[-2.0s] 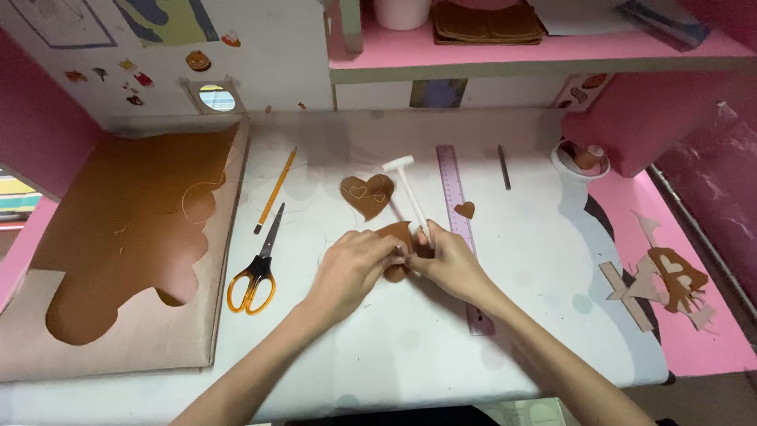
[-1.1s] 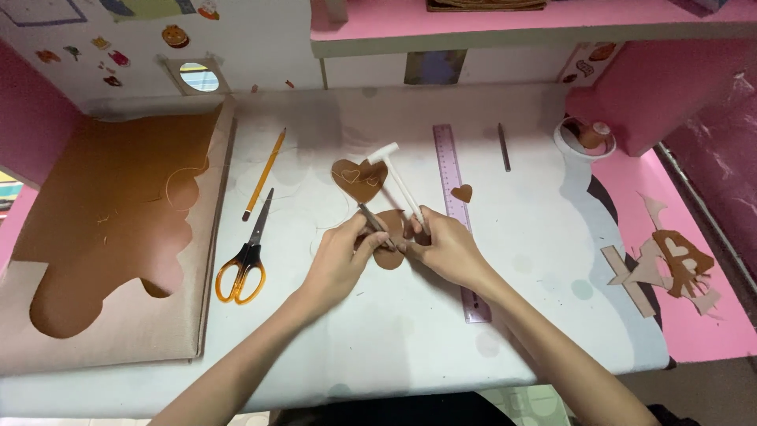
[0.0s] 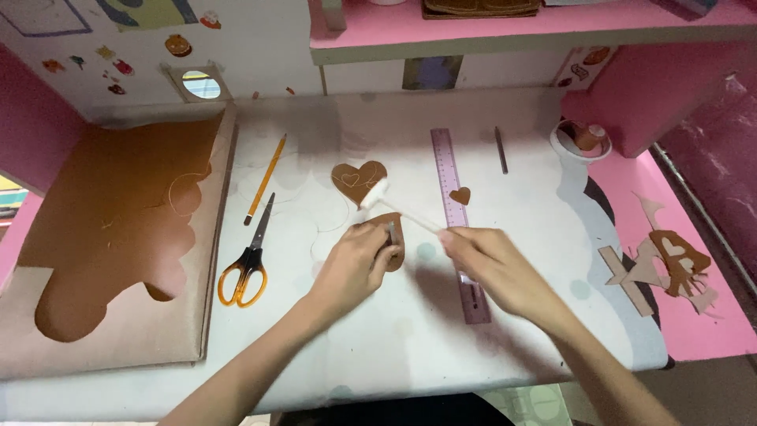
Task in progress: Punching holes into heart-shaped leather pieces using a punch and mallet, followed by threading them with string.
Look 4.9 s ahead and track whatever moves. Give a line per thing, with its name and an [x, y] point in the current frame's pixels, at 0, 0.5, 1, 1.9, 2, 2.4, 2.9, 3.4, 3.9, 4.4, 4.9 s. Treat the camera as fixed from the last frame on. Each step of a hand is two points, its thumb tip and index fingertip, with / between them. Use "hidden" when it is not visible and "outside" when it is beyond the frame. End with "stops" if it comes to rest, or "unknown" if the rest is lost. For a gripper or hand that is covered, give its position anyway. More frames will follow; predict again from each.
white mallet: [405, 213] [574, 184] [443, 228] [545, 220] [633, 296] [445, 251] [525, 224] [463, 199] [380, 197] [380, 197] [400, 180]
metal hole punch: [392, 234] [396, 236] [394, 237] [398, 250] [397, 239] [389, 240] [379, 232] [372, 229] [391, 241] [386, 241] [368, 224]
plain brown leather heart: [392, 240] [385, 233] [380, 226] [387, 240] [385, 230] [381, 237] [385, 248] [390, 230] [382, 238] stops
left hand: [398, 247]/[388, 254] [390, 249]/[382, 268] [395, 252]/[386, 265] [395, 255]/[384, 264] [396, 253]/[385, 267] [389, 256]/[383, 266] [380, 247]/[379, 260] [383, 244]/[386, 246] [390, 252]/[383, 265] [382, 249]/[380, 257] [371, 238]/[369, 240]
right hand: [443, 228]/[455, 270] [586, 279]/[573, 292] [477, 314]/[473, 299] [530, 290]/[519, 298] [565, 288]/[566, 296] [491, 306]/[495, 316] [538, 282]/[529, 325] [456, 253]/[457, 267] [391, 251]/[410, 239] [395, 252]/[407, 240] [397, 235]/[414, 228]

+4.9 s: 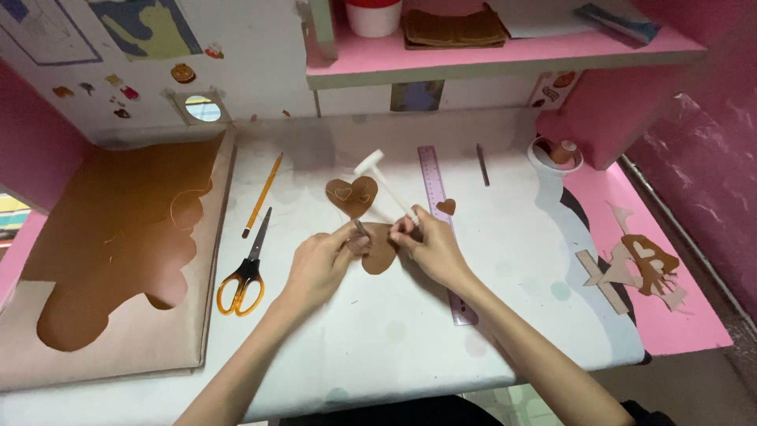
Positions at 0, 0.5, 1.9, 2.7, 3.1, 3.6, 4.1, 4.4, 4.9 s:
white mallet: [390, 191] [389, 197] [388, 194] [362, 209] [361, 210] [360, 212] [360, 213] [360, 213] [494, 156]
metal hole punch: [361, 230] [353, 227] [351, 231] [349, 229] [351, 230] [353, 232] [353, 231] [358, 233] [361, 246]
right hand: [389, 241]/[404, 234] [394, 252]/[410, 237] [395, 249]/[408, 236] [377, 253]/[387, 246] [375, 251]/[386, 245] [376, 252]/[386, 246] [376, 252]/[388, 247] [373, 250]/[387, 246] [472, 235]/[455, 264]

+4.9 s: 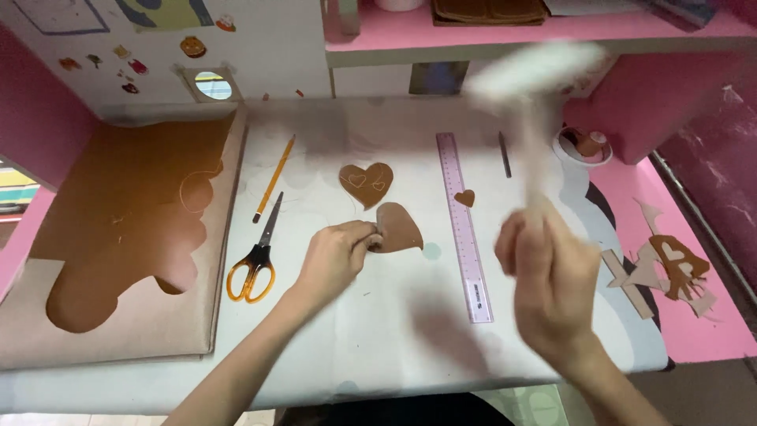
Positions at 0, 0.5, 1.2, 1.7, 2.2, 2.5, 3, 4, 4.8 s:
white mallet: [535, 148] [413, 272] [457, 211] [535, 179] [413, 230] [415, 236] [482, 188] [399, 208] [400, 212]
metal hole punch: [378, 237] [381, 226] [381, 227] [379, 223] [379, 223] [379, 223] [341, 201] [380, 232] [373, 222]
plain brown leather heart: [396, 230] [398, 227] [397, 229] [395, 224] [396, 229] [395, 226] [379, 216] [402, 232] [403, 232]
left hand: [371, 238]/[379, 244] [369, 239]/[377, 246] [364, 237]/[369, 250] [361, 238]/[368, 249] [360, 238]/[378, 241] [362, 239]/[364, 251] [350, 204]/[363, 211] [388, 240]/[383, 247] [381, 232]/[379, 245]
right hand: [505, 233]/[483, 263] [458, 291]/[478, 301] [486, 268]/[477, 287] [543, 252]/[536, 292] [453, 277]/[463, 290] [452, 271]/[460, 299] [511, 230]/[504, 282] [427, 230]/[421, 259] [429, 232]/[422, 260]

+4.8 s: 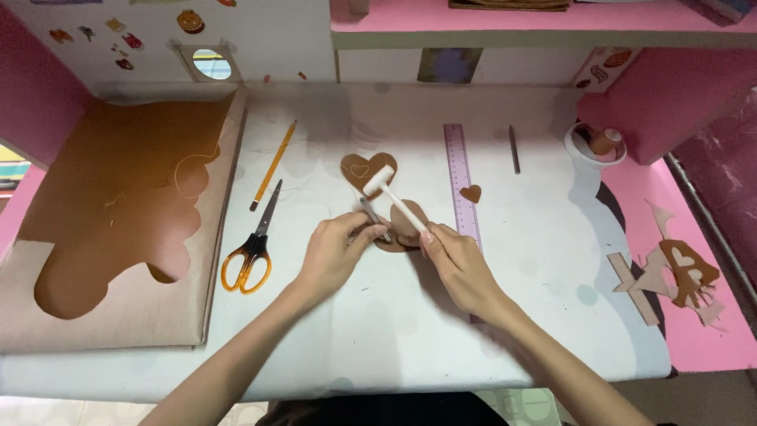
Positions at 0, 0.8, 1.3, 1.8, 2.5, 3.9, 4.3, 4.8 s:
white mallet: [402, 207] [403, 208] [502, 154] [569, 249] [455, 237] [455, 162] [398, 182] [397, 181]
metal hole punch: [374, 217] [380, 220] [390, 229] [397, 233] [393, 234] [386, 227] [385, 225] [368, 212]
left hand: [381, 227]/[378, 240] [386, 234]/[381, 243] [391, 237]/[390, 245] [392, 241]/[393, 241] [387, 240]/[391, 240] [377, 232]/[388, 229] [375, 232]/[382, 226] [385, 219]/[388, 216]
right hand: [431, 229]/[423, 258] [431, 229]/[423, 259] [525, 226]/[515, 273] [553, 289]/[551, 294] [498, 294]/[492, 289] [429, 236]/[444, 235] [397, 239]/[412, 237] [398, 239]/[413, 238]

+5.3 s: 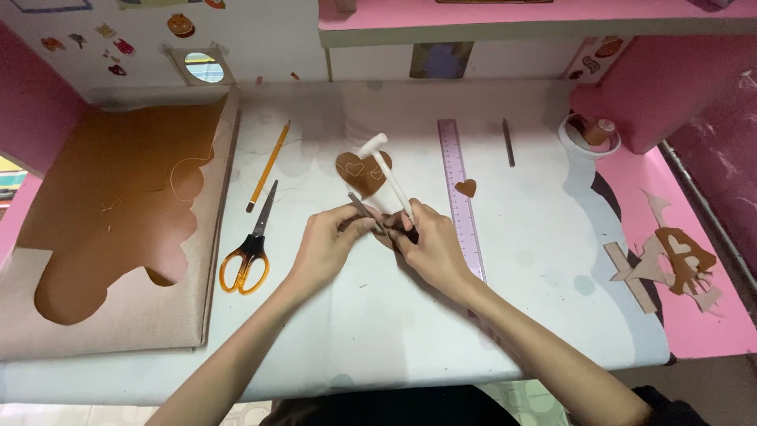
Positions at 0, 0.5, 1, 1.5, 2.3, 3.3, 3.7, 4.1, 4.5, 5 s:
white mallet: [390, 179] [390, 178] [390, 178] [405, 170] [674, 253] [437, 241] [571, 171] [401, 166] [393, 176] [393, 177]
metal hole punch: [367, 213] [367, 213] [369, 214] [379, 214] [385, 224] [388, 225] [375, 212] [380, 216] [371, 218] [365, 211]
left hand: [377, 218]/[382, 219] [377, 218]/[382, 219] [378, 219]/[382, 219] [381, 223]/[380, 234] [372, 228]/[382, 232] [372, 233]/[382, 238] [369, 224]/[381, 236] [380, 228]/[375, 236] [375, 226]/[369, 234] [377, 224]/[379, 224]
right hand: [392, 233]/[406, 232] [392, 234]/[407, 232] [394, 234]/[408, 233] [400, 221]/[417, 228] [546, 277]/[528, 289] [470, 280]/[477, 272] [558, 229]/[543, 264] [398, 238]/[413, 228] stops

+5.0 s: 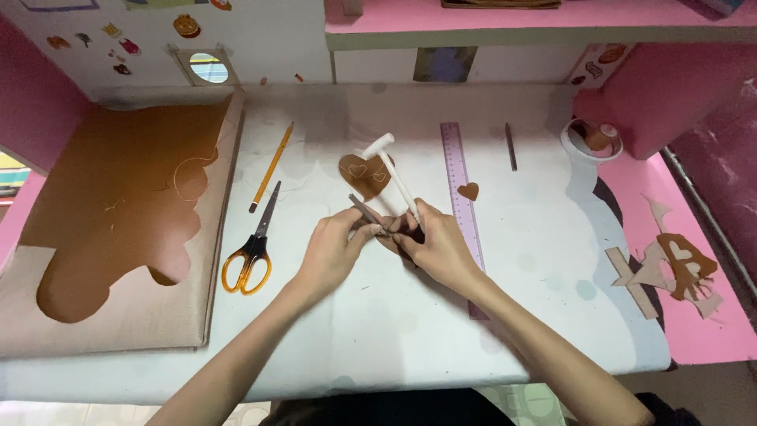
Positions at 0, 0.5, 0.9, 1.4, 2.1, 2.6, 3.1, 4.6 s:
white mallet: [396, 179] [398, 180] [443, 162] [720, 276] [441, 245] [681, 313] [459, 156] [400, 177]
metal hole punch: [368, 213] [373, 215] [382, 222] [389, 228] [389, 230] [387, 230] [382, 219] [369, 217]
left hand: [379, 225]/[381, 225] [379, 228]/[380, 231] [385, 231]/[380, 243] [372, 235]/[389, 241] [371, 237]/[385, 243] [375, 236]/[380, 244] [386, 232]/[380, 241] [382, 226]/[387, 227]
right hand: [397, 238]/[411, 230] [395, 239]/[410, 231] [459, 183]/[451, 217] [652, 241]/[697, 269] [486, 292]/[488, 278] [550, 284]/[563, 263] [438, 232]/[452, 230] [399, 242]/[412, 227]

